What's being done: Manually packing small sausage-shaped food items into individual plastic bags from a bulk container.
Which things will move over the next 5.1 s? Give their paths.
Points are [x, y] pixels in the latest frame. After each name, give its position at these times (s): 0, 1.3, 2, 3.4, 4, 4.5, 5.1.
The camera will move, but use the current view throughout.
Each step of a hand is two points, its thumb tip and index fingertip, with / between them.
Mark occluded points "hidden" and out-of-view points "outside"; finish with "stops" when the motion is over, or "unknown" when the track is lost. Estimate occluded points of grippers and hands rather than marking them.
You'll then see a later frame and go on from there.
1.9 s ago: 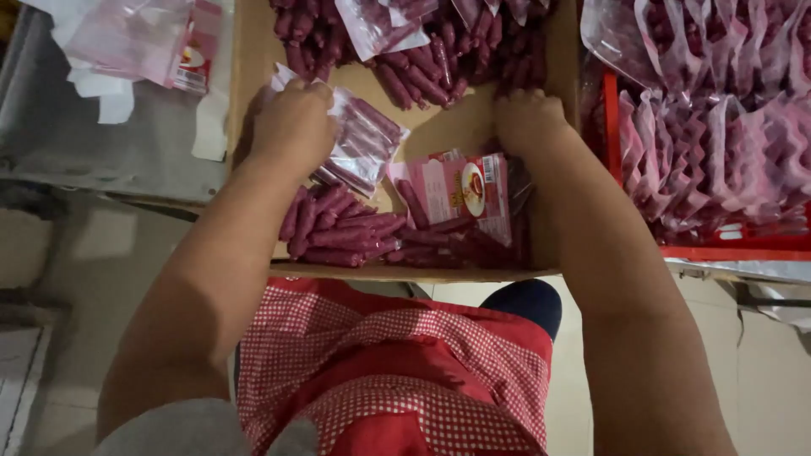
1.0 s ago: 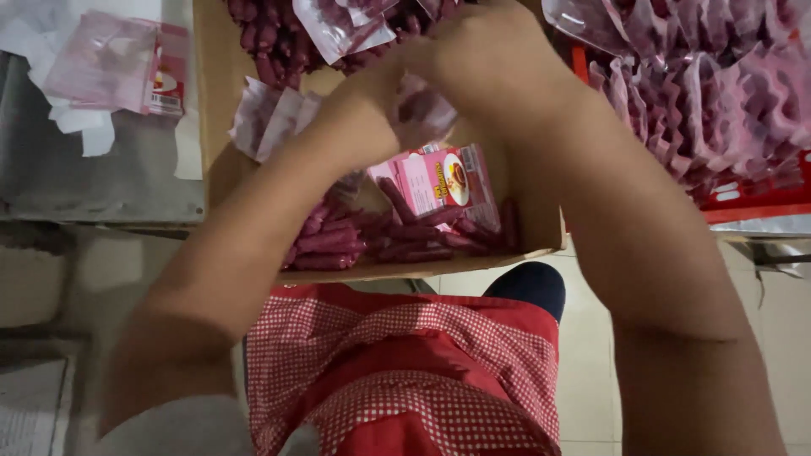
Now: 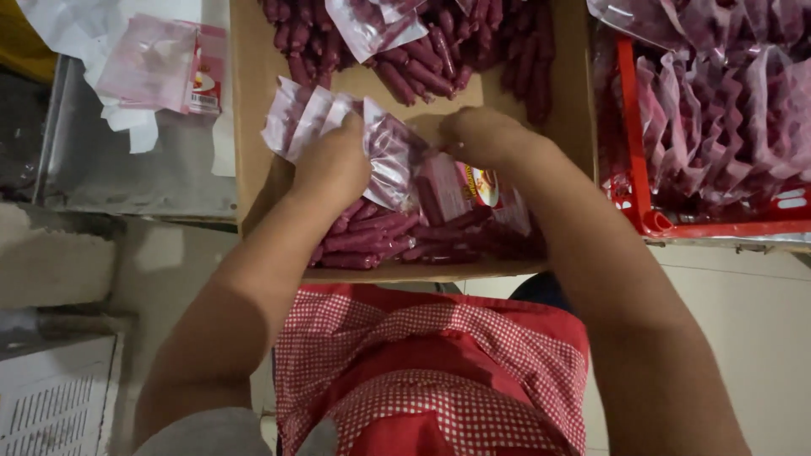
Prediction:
clear bag filled with sausages: [384, 152] [425, 191] stops
pink printed plastic bag: [463, 185] [453, 141] [463, 140] [446, 137] stops
bunch of small red sausages: [370, 233] [370, 233] [370, 233] [398, 236] [398, 230] [407, 230] [397, 116]
left hand: [362, 162]/[356, 141] [417, 116]/[411, 123] [465, 91]/[452, 59] [365, 244]/[386, 227] [364, 237]/[382, 225] [386, 257]/[385, 239] [419, 136]/[410, 136]
right hand: [452, 153]/[445, 147] [479, 143]/[489, 108] [464, 110]/[464, 125] [465, 99]/[455, 75] [468, 91]/[459, 76] [468, 91]/[463, 74] [464, 113]/[448, 92]

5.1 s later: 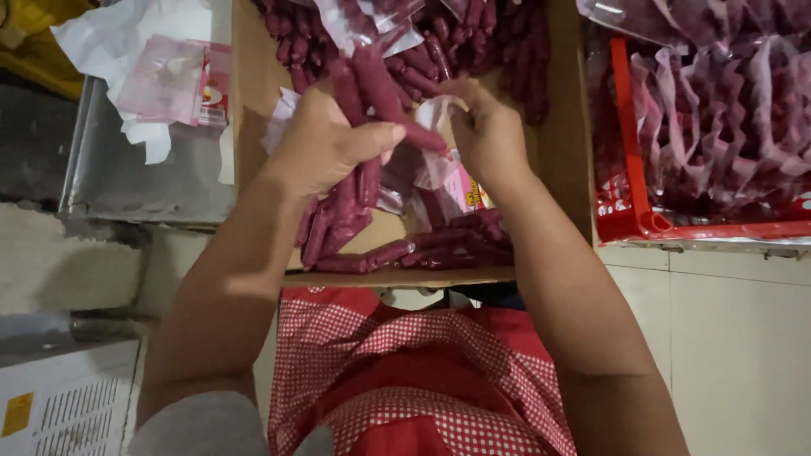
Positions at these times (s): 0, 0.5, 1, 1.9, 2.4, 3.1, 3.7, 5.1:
pink printed plastic bag: [437, 139] [436, 144] [449, 144] [460, 131] [464, 123] [469, 115] [436, 89] [480, 71]
bunch of small red sausages: [374, 117] [401, 120] [428, 118] [449, 34] [443, 90] [458, 123] [436, 100] [473, 85]
left hand: [400, 136]/[390, 136] [424, 145]/[413, 129] [418, 149]/[405, 138] outside/[466, 3] [433, 109]/[432, 81] [449, 134]/[452, 127] [391, 53]/[409, 37] [490, 41]/outside
right hand: [456, 115]/[439, 95] [444, 95]/[434, 91] [459, 88]/[450, 77] [473, 78]/[454, 81] [484, 72]/[470, 75] [463, 92]/[452, 72] [476, 89]/[453, 105] [524, 62]/[468, 49]

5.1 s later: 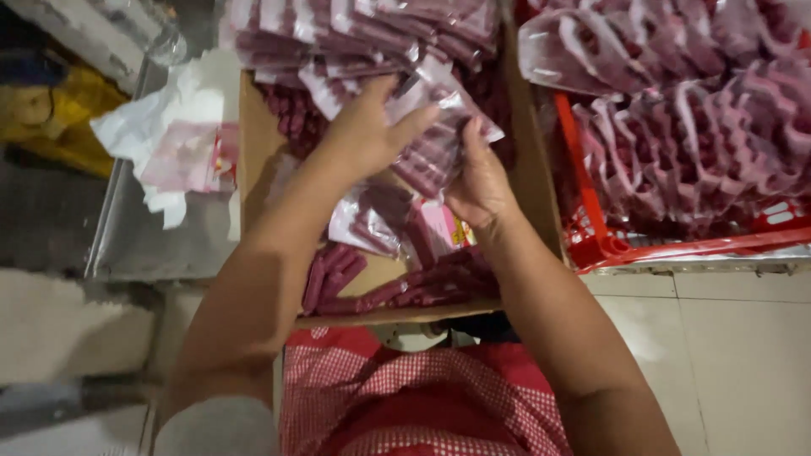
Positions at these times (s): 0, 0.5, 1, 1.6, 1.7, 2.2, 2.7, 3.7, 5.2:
pink printed plastic bag: [437, 130] [422, 140] [412, 141] [344, 135] [319, 138] [268, 182] stops
pink printed plastic bag: [441, 228] [441, 228] [441, 228] [441, 228] [441, 228] [441, 228] [456, 223] [421, 120] [414, 175]
bunch of small red sausages: [432, 142] [419, 151] [414, 149] [346, 138] [321, 141] [275, 183] stops
bunch of small red sausages: [331, 276] [331, 276] [331, 276] [331, 276] [331, 276] [331, 276] [331, 276] [331, 276] [325, 259]
left hand: [440, 108]/[395, 75] [403, 125]/[398, 133] [396, 80]/[399, 83] [317, 100]/[324, 94] [291, 103]/[293, 107] [355, 164]/[374, 151] [433, 207]/[439, 214] [413, 157]/[394, 125] [346, 280]/[327, 273]
right hand: [473, 121]/[431, 113] [468, 122]/[422, 120] [462, 127]/[428, 122] [484, 113]/[450, 121] [478, 114]/[448, 123] [496, 110]/[482, 114] [512, 106]/[503, 108] [446, 140]/[443, 132] [439, 155]/[434, 153]

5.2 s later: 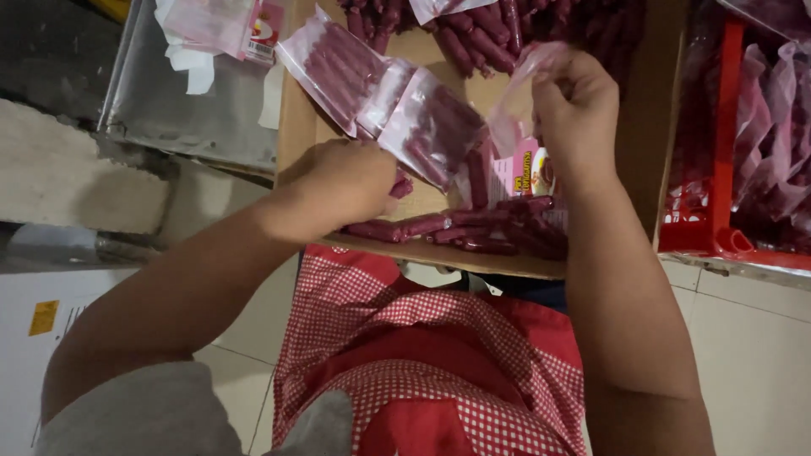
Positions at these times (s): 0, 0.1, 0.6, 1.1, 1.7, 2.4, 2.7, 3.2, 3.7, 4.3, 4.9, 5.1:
pink printed plastic bag: [516, 99] [512, 101] [500, 110] [494, 118] [491, 125] [494, 123] [497, 122] [498, 123] [494, 123] [497, 123] [542, 120] [546, 113]
bunch of small red sausages: [394, 185] [398, 187] [390, 187] [383, 180] [362, 184] [370, 185] [385, 188] [392, 191] [437, 210] [446, 129] [551, 51] [611, 5]
left hand: [392, 207]/[371, 194] [400, 204]/[388, 171] [390, 198]/[405, 188] [398, 196]/[410, 180] [380, 178]/[379, 177] [383, 201]/[387, 215] [400, 193]/[412, 183] [410, 190]/[421, 179] [433, 213]/[432, 229] [460, 138]/[464, 109] [552, 21]/outside outside
right hand: [543, 79]/[539, 75] [535, 79]/[530, 75] [518, 91]/[513, 78] [515, 99]/[506, 77] [515, 104]/[500, 78] [515, 102]/[498, 78] [517, 98]/[505, 77] [516, 101]/[503, 75] [513, 104]/[498, 77] [512, 102]/[505, 86] [547, 64]/[532, 70] [566, 54]/[549, 70]

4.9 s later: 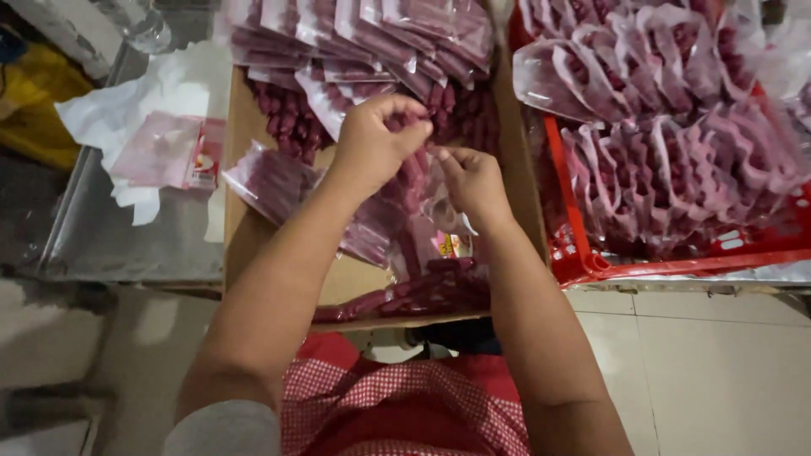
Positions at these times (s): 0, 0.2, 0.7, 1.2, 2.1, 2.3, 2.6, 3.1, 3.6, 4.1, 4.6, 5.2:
pink printed plastic bag: [444, 196] [442, 192] [449, 184] [446, 186] [450, 181] [448, 182] [449, 176] [470, 176] [472, 163] [445, 169] [458, 162] [470, 166]
bunch of small red sausages: [411, 158] [427, 135] [434, 143] [432, 151] [436, 157] [435, 161] [441, 156] [459, 168] [451, 149] [438, 173] [456, 162] [467, 166]
left hand: [430, 131]/[424, 114] [432, 86]/[422, 76] [424, 101]/[413, 95] [425, 99]/[410, 92] [419, 122]/[419, 121] [421, 133]/[420, 128] [429, 131]/[426, 127] [462, 150]/[461, 141] [435, 146]/[429, 129] [410, 79]/[419, 84] [417, 120]/[418, 127] [435, 208]/[421, 207]
right hand: [439, 156]/[430, 162] [449, 149]/[441, 161] [460, 147]/[451, 156] [454, 153]/[446, 160] [467, 152]/[454, 151] [468, 149]/[455, 145] [472, 146]/[457, 139] [485, 159]/[477, 162] [490, 134]/[477, 134] [464, 141]/[449, 138] [483, 137]/[466, 136] [498, 136]/[485, 128]

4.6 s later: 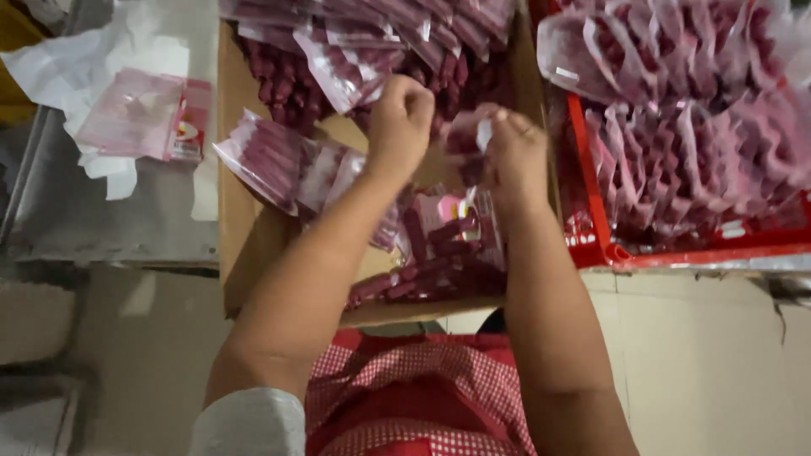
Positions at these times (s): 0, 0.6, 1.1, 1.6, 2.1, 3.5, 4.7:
pink printed plastic bag: [469, 142] [479, 145] [472, 141] [439, 103] [449, 106] [446, 125] [311, 170]
bunch of small red sausages: [466, 142] [476, 145] [467, 154] [434, 120] [445, 121] [443, 130] [312, 171]
left hand: [426, 93]/[427, 101] [443, 192]/[427, 189] [463, 145]/[461, 134] [424, 102]/[459, 77] [411, 88]/[466, 63] [426, 106]/[415, 57] [448, 218]/[449, 184]
right hand: [498, 115]/[479, 113] [514, 115]/[499, 105] [469, 125]/[455, 114] [494, 120]/[499, 86] [478, 129]/[453, 133] [470, 124]/[450, 111] [551, 105]/[536, 100]

